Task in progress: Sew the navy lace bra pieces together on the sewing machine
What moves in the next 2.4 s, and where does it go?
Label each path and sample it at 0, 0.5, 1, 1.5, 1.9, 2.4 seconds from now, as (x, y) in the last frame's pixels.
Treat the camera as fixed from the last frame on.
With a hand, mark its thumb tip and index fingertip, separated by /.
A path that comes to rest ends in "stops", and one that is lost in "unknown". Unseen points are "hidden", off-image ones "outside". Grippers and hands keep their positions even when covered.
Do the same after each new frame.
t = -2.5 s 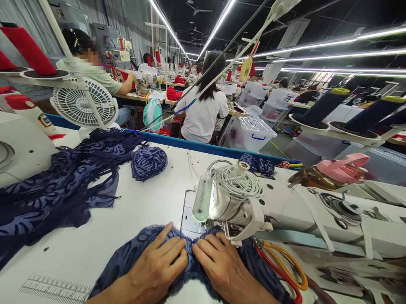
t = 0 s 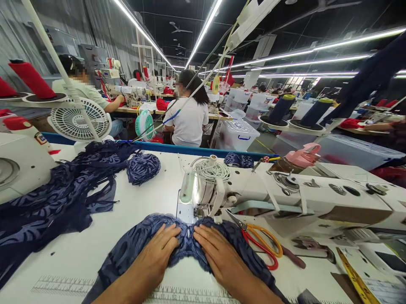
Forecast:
navy lace bra: (187, 240) (191, 241) (192, 284) outside outside outside
left hand: (162, 247)/(180, 246) (172, 232)/(182, 223) (180, 264)/(185, 268) outside outside outside
right hand: (209, 249)/(192, 235) (213, 229)/(204, 218) unknown

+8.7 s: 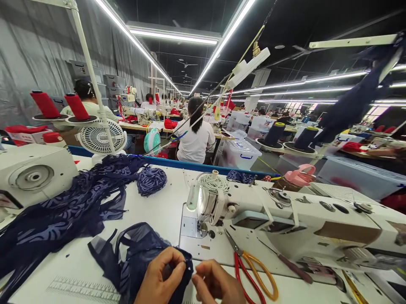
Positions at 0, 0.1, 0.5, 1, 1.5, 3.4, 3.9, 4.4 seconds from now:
navy lace bra: (145, 260) (144, 260) (143, 260) (136, 263) (135, 264) (135, 274) (137, 275) (134, 273)
scissors with red and yellow handles: (247, 264) (247, 264) (247, 264) (247, 264) (247, 264) hidden hidden (247, 287)
left hand: (184, 260)/(181, 272) (184, 264)/(183, 275) (187, 260)/(184, 276) (180, 251)/(175, 268) (180, 262)/(176, 276) (187, 261)/(184, 278) (191, 271)/(189, 286) (186, 258)/(181, 272)

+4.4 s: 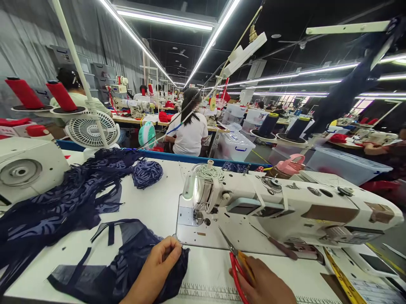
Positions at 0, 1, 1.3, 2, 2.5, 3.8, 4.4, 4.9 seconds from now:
navy lace bra: (132, 260) (132, 260) (130, 265) (144, 272) (146, 272) (81, 237) (155, 211) (158, 210)
scissors with red and yellow handles: (239, 266) (248, 244) stops
left hand: (182, 244)/(178, 257) (182, 247)/(179, 261) (172, 248)/(169, 250) (169, 249)/(174, 251) (171, 249)/(175, 251) (100, 190)/(98, 190) (183, 230)/(188, 236) (178, 248)/(188, 235)
right hand: (237, 267)/(239, 271) (189, 253)/(186, 272) (174, 254)/(173, 251) (181, 245)/(180, 251) (179, 244)/(178, 242) (119, 192)/(114, 193) (225, 233)/(217, 228) unknown

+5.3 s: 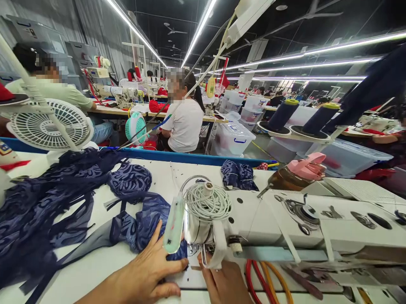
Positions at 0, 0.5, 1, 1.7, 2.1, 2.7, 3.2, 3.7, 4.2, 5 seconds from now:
navy lace bra: (146, 226) (149, 221) (149, 217) (150, 219) (150, 219) (146, 219) stops
left hand: (178, 288)/(190, 264) (184, 286)/(191, 259) (183, 274)/(189, 255) (181, 248)/(181, 255) (182, 251)/(183, 257) (182, 249)/(183, 257) (182, 251)/(184, 256) (181, 251)/(183, 257) (182, 251)/(184, 255) (180, 255)/(182, 262)
right hand: (209, 267)/(199, 257) (210, 268)/(199, 261) (209, 268)/(198, 267) (199, 268)/(187, 260) (197, 274)/(185, 264) (196, 271)/(186, 268) (197, 271)/(186, 268) stops

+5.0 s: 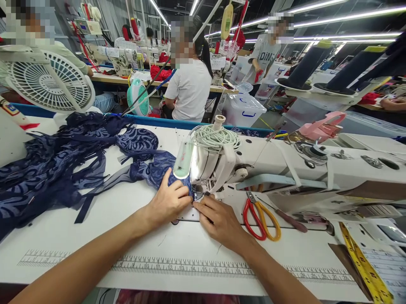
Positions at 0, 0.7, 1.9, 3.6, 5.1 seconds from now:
navy lace bra: (157, 171) (160, 171) hidden (187, 266) (193, 235)
left hand: (188, 197)/(189, 203) (179, 202)/(194, 201) unknown
right hand: (204, 209)/(193, 207) (204, 209)/(195, 198) (221, 198)/(214, 190) (240, 246)/(224, 239) (212, 234)/(197, 229)

